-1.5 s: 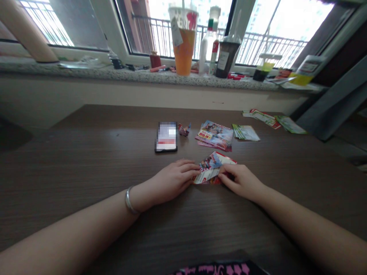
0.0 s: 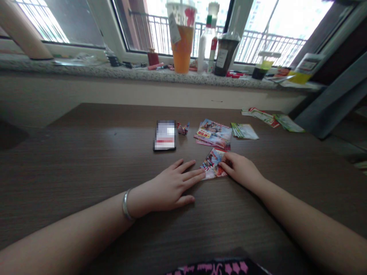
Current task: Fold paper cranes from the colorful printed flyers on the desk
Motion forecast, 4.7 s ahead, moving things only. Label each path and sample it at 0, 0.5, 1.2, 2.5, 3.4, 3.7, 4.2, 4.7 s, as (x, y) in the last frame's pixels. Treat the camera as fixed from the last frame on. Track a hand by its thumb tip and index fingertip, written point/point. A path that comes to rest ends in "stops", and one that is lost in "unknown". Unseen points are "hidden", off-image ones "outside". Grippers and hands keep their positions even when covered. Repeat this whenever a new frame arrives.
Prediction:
left hand: (195, 202)/(208, 176) (194, 201)/(209, 177) (194, 201)/(211, 181) (198, 193)/(207, 183) (196, 192)/(203, 186) (195, 192)/(201, 187) (191, 192)/(200, 189) (193, 191)/(205, 186)
right hand: (220, 163)/(224, 166) (221, 163)/(225, 166) (220, 165)/(218, 163) (209, 172)/(213, 172) (210, 172)/(212, 173) (210, 172)/(213, 172) (210, 174)/(214, 174) (210, 173)/(210, 166)

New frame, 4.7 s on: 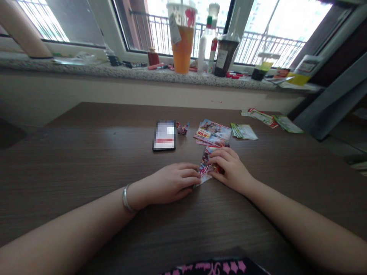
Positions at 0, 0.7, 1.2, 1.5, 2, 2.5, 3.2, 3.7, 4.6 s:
left hand: (192, 190)/(204, 185) (194, 193)/(203, 188) (194, 193)/(208, 181) (195, 193)/(209, 181) (195, 201)/(209, 184) (196, 201)/(210, 185) (196, 205)/(212, 192) (196, 204)/(212, 191) (197, 205)/(212, 188)
right hand: (209, 172)/(209, 165) (209, 171)/(206, 168) (209, 169)/(208, 167) (210, 170)/(210, 167) (209, 177)/(211, 162) (211, 170)/(213, 160) (218, 160)/(219, 154) (221, 156)/(222, 150) (210, 173)/(209, 149)

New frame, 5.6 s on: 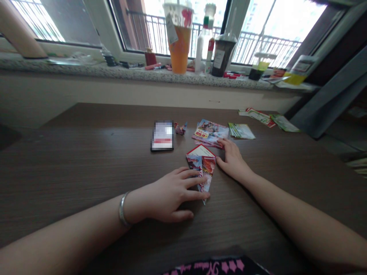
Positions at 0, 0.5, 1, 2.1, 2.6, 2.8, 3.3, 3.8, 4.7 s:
colorful printed flyer sheet with red border: (202, 168) (202, 171) (200, 169) (196, 168) (195, 168) (196, 168) (196, 166) stops
left hand: (193, 217)/(211, 198) (195, 209)/(212, 193) (194, 205)/(208, 186) (192, 188)/(200, 169) (192, 185)/(196, 174) (192, 183)/(193, 173) (186, 172)/(184, 173) (192, 188)/(203, 182) (193, 199)/(209, 188)
right hand: (216, 157)/(217, 141) (217, 158)/(210, 152) (211, 166)/(206, 155) (214, 170)/(207, 166) (210, 183)/(204, 170) (209, 182)/(204, 170) (211, 175)/(206, 168) (212, 171)/(209, 168) (212, 162)/(212, 161)

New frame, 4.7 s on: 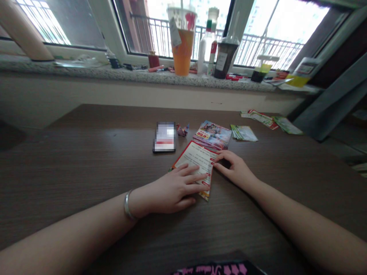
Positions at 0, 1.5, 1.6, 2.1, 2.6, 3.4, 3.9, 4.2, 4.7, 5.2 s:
left hand: (195, 202)/(211, 191) (195, 203)/(209, 189) (195, 202)/(209, 189) (195, 203)/(207, 190) (196, 202)/(208, 189) (196, 201)/(209, 188) (196, 202)/(209, 189) (196, 202)/(208, 186) (195, 202)/(208, 182) (195, 204)/(207, 181)
right hand: (214, 165)/(214, 164) (214, 173)/(210, 173) (214, 173)/(212, 173) (217, 172)/(210, 174) (214, 169)/(212, 171) (213, 165)/(212, 161) (214, 166)/(215, 167) (216, 166)/(216, 167) (217, 165)/(218, 167) (216, 171)/(218, 174)

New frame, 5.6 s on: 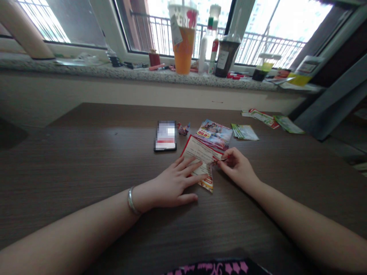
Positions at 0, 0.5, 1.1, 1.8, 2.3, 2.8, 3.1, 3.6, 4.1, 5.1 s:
colorful printed flyer sheet with red border: (200, 161) (201, 166) (199, 169) (201, 175) (199, 169) (204, 171) (205, 175) (205, 179) (202, 169) (205, 170)
left hand: (197, 200)/(208, 178) (191, 188)/(206, 162) (193, 183)/(206, 156) (198, 179)/(201, 176) (202, 177)/(200, 171) (212, 176)/(217, 166) (203, 176)/(206, 178) (202, 182)/(203, 184) (205, 185)/(209, 180) (201, 183)/(203, 184)
right hand: (218, 162)/(224, 161) (218, 163)/(223, 157) (213, 172)/(213, 168) (213, 180)/(206, 180) (209, 178)/(207, 170) (218, 174)/(214, 173) (212, 180)/(208, 175) (215, 181)/(211, 180) (218, 180)/(212, 180) (217, 181)/(215, 182)

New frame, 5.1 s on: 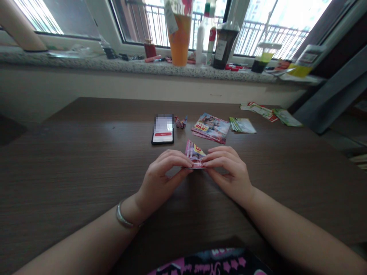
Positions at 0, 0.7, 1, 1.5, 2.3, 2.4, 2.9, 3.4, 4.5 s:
colorful printed flyer sheet with red border: (195, 157) (198, 160) (197, 160) (198, 161) (197, 159) (197, 159) (197, 157) (198, 157) (202, 154)
left hand: (191, 169)/(192, 169) (195, 172)/(197, 172) (191, 169)/(194, 170) (192, 170)/(194, 171) (192, 171)/(194, 172) (191, 170)/(194, 172) (190, 169)/(191, 173) (187, 168)/(190, 169) (185, 159)/(186, 157)
right hand: (206, 167)/(204, 168) (203, 172)/(201, 171) (204, 168)/(202, 168) (201, 170)/(200, 171) (202, 171)/(200, 172) (204, 170)/(202, 170) (206, 167)/(204, 168) (210, 162)/(208, 162) (213, 162)/(211, 165)

